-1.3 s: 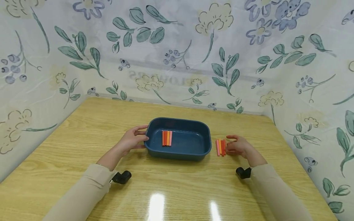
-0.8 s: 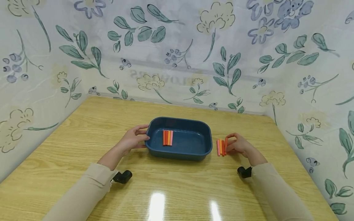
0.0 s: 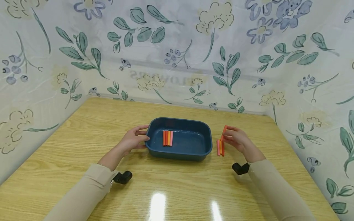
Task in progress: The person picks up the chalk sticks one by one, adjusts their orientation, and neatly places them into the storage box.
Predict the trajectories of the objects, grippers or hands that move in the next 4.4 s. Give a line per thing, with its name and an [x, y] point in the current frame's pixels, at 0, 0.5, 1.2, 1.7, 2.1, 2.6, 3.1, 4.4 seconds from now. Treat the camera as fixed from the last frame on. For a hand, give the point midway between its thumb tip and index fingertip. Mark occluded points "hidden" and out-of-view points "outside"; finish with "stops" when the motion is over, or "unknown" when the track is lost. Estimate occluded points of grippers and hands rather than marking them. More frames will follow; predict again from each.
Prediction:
orange chalk stick: [223, 133] [214, 126] [195, 121] [182, 122] [176, 129] [175, 135] [173, 138] [174, 138]
right hand: [216, 129] [206, 122] [186, 118] [172, 120] [166, 128] [167, 134] [166, 133] [192, 129]

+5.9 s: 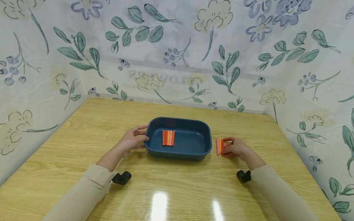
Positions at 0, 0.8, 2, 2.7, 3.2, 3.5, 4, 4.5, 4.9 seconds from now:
red chalk stick: [222, 147] [222, 137] [195, 120] [179, 125] [177, 133] [176, 137] stops
right hand: [212, 144] [213, 133] [187, 116] [170, 125] [168, 134] [167, 137] [170, 128] [180, 122] [194, 126]

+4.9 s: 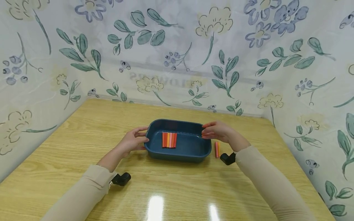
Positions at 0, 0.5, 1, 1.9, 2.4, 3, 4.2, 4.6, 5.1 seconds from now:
yellow chalk stick: [218, 149] [218, 149] [218, 149] [221, 151] [220, 135] [207, 125] [181, 135] [179, 139] [178, 139]
right hand: [194, 128] [208, 136] [209, 146] [210, 147] [212, 132] [199, 123] [171, 134] [170, 139] [173, 125]

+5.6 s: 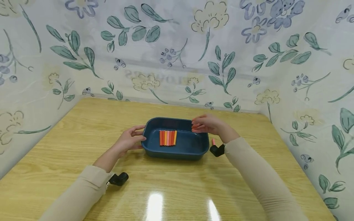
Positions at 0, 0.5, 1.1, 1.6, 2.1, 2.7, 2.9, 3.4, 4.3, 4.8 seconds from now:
pink chalk stick: [213, 142] [213, 142] [214, 146] [215, 144] [213, 132] [199, 125] [195, 123] [182, 128] [177, 138] [177, 138]
right hand: [184, 121] [202, 132] [202, 142] [204, 140] [204, 128] [190, 120] [185, 120] [172, 128] [169, 133] [173, 116]

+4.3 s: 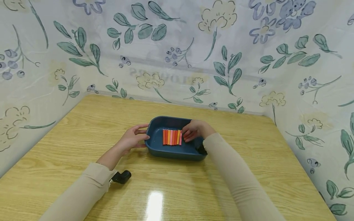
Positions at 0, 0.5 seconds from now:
right hand: [172, 132] [177, 116]

